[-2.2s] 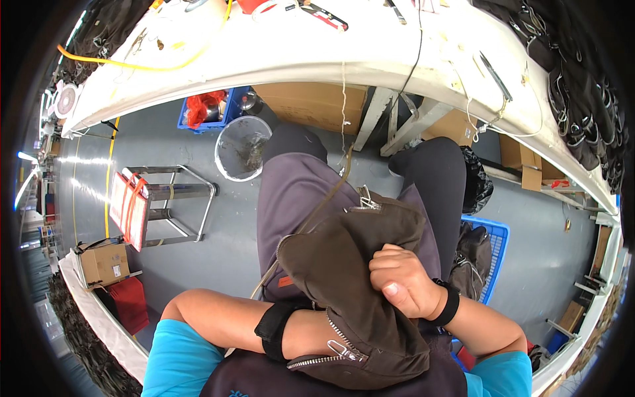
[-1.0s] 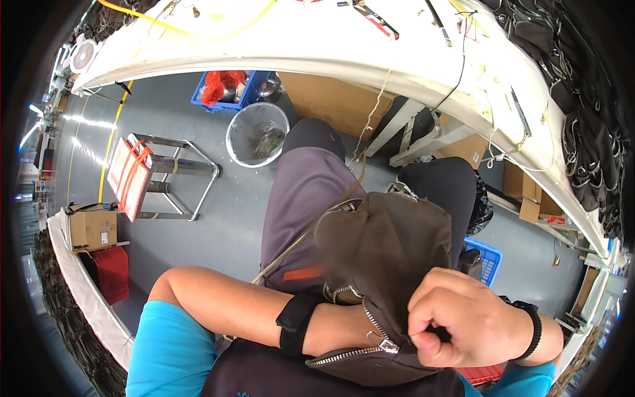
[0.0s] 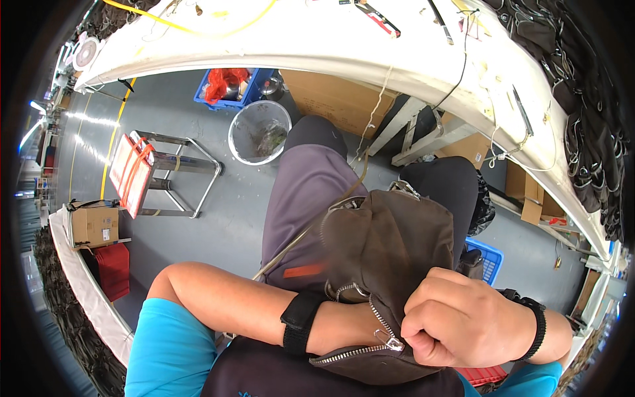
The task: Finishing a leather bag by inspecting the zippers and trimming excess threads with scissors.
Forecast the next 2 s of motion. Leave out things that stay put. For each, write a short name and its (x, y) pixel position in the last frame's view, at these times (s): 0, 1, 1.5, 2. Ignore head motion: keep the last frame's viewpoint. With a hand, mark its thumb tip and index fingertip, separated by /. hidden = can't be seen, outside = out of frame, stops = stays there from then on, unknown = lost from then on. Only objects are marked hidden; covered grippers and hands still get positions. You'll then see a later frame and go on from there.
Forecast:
dark brown zippered bag: (385, 276) (397, 280) (392, 279) (389, 280)
left hand: (379, 347)/(410, 344) (406, 340)/(439, 327) (386, 342)/(419, 332) (385, 353)/(419, 341)
right hand: (413, 334)/(415, 330) (448, 300)/(448, 288) (453, 270)/(443, 258) (421, 339)/(427, 319)

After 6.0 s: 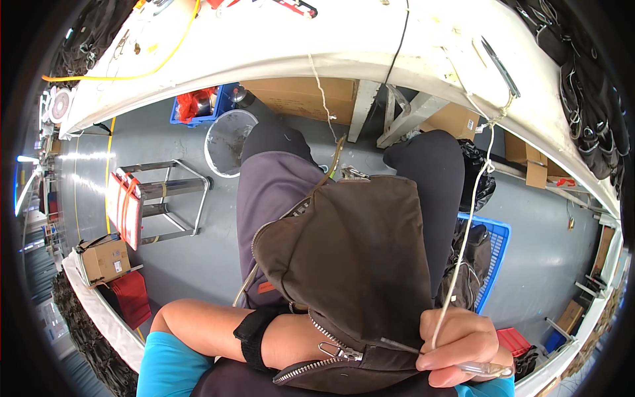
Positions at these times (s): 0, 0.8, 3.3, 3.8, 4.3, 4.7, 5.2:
dark brown zippered bag: hidden (345, 273) (345, 275) (346, 277) (339, 259) (326, 251) (331, 237)
awl with clear handle on a white string: (458, 364) (407, 355) (427, 343) (440, 327) (430, 326) (421, 315) (393, 311)
right hand: (422, 387)/(422, 361) (404, 346)/(392, 335) (406, 335)/(409, 330) (404, 327)/(398, 313) (391, 336)/(391, 298) (391, 336)/(363, 279) (363, 312)/(347, 274)

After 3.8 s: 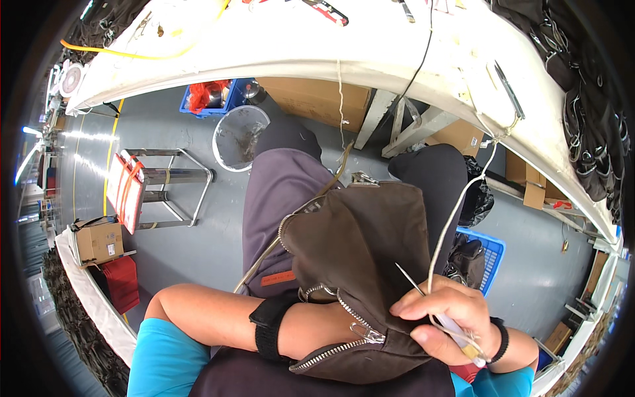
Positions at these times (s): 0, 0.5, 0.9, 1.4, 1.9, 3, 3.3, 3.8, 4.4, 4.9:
dark brown zippered bag: (357, 276) (356, 257) (347, 248) (348, 237) (365, 256) (379, 260) (375, 260) (376, 256) (385, 249) (378, 248)
awl with clear handle on a white string: (446, 323) (437, 321) (428, 309) (400, 308) (427, 319) (435, 329) (439, 328) (478, 312) (537, 89) (537, 89)
black thread snips: (510, 90) (510, 90) (510, 90) (510, 90) (510, 90) (510, 90) (510, 90) (510, 90) (510, 90) (575, 133)
left hand: (360, 360)/(392, 335) (373, 341)/(388, 312) (382, 316)/(390, 301) (330, 298)/(336, 295) (367, 324)/(355, 315) (392, 330)/(363, 318) (389, 333)/(367, 319) (392, 329)/(369, 318) (384, 312)/(380, 302) (383, 310)/(356, 305)
right hand: (410, 325)/(406, 311) (397, 333)/(403, 295) (401, 331)/(377, 277) (372, 310)/(359, 273) (397, 333)/(388, 297) (411, 322)/(407, 305) (410, 327)/(410, 311) (434, 317)/(446, 305) (544, 98)/(541, 79) (549, 145)/(541, 131)

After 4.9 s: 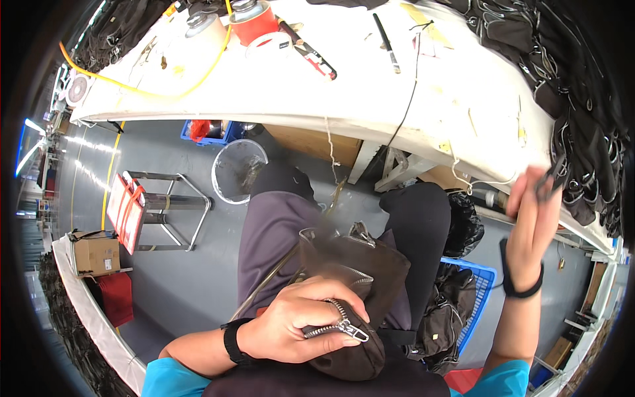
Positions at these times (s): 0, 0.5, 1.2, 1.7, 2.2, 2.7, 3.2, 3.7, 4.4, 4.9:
dark brown zippered bag: (352, 293) (358, 294) (358, 294) (359, 293) (356, 290) (342, 282) (344, 270) (352, 271) (350, 266) (350, 272)
black thread snips: (551, 179) (407, 324) (396, 333) (403, 329) (487, 207) (515, 123) (506, 134) stops
left hand: (356, 344)/(332, 339) (354, 346)/(322, 342) (359, 349)/(337, 344) (359, 350)/(342, 345) (347, 349)/(325, 344) (335, 340)/(315, 332) (349, 336)/(335, 324) (358, 348)/(342, 333) (364, 350)/(345, 336) (342, 341)/(347, 321)
right hand: (524, 190)/(519, 175) (399, 335)/(411, 311) (388, 345)/(399, 319) (393, 338)/(396, 320) (507, 224)/(501, 213) (518, 133)/(523, 119) (368, 327)/(367, 314) (375, 341)/(380, 323) (365, 343)/(366, 309) (378, 339)/(383, 329)

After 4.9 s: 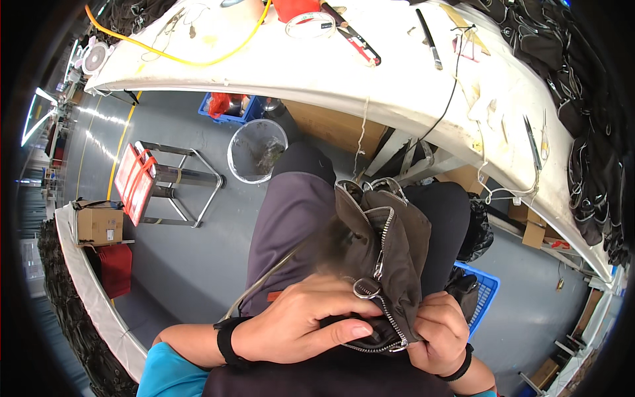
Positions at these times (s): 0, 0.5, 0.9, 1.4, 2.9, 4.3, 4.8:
dark brown zippered bag: (379, 260) (382, 257) (394, 255) (389, 254) (391, 257) (375, 254) (374, 255)
black thread snips: (533, 143) (533, 143) (533, 143) (533, 143) (533, 143) (403, 305) (394, 309)
left hand: (369, 332)/(373, 312) (382, 317)/(378, 315) (379, 332)/(376, 325) (380, 334)/(376, 330) (365, 310)/(380, 307) (359, 309)/(357, 308) (358, 307)/(354, 305)
right hand: (397, 333)/(405, 322) (398, 351)/(404, 316) (402, 319)/(385, 319) (407, 317)/(396, 329) (391, 294)/(377, 314) (401, 314)/(410, 296) (394, 316)/(405, 299)

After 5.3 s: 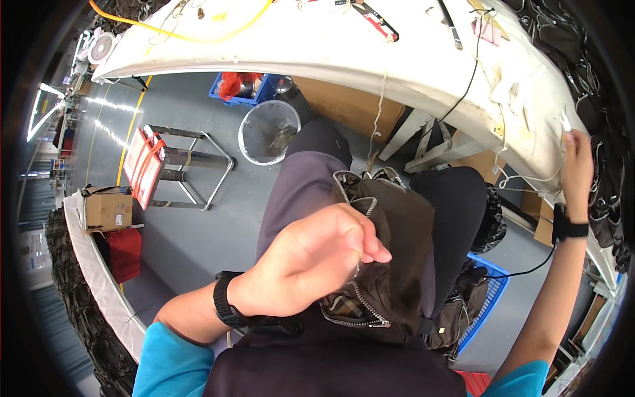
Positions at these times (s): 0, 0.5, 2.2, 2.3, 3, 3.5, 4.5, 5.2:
dark brown zippered bag: (389, 253) (374, 247) (378, 217) (373, 209) (379, 251) (335, 317) (368, 327) (355, 315)
black thread snips: (567, 127) (558, 144) stops
left hand: (355, 258)/(360, 259) (312, 224)/(317, 223) (307, 208)/(367, 187) (300, 226)/(359, 186) (431, 249)/(477, 195) (353, 337)/(403, 315) (364, 340)/(400, 325) (370, 334)/(403, 319)
right hand: (568, 138)/(569, 133) (381, 311)/(396, 288) (313, 300)/(343, 276) (313, 292)/(341, 267) (269, 310)/(273, 303) (363, 302)/(370, 281) (412, 361)/(413, 352) (408, 354)/(420, 360)

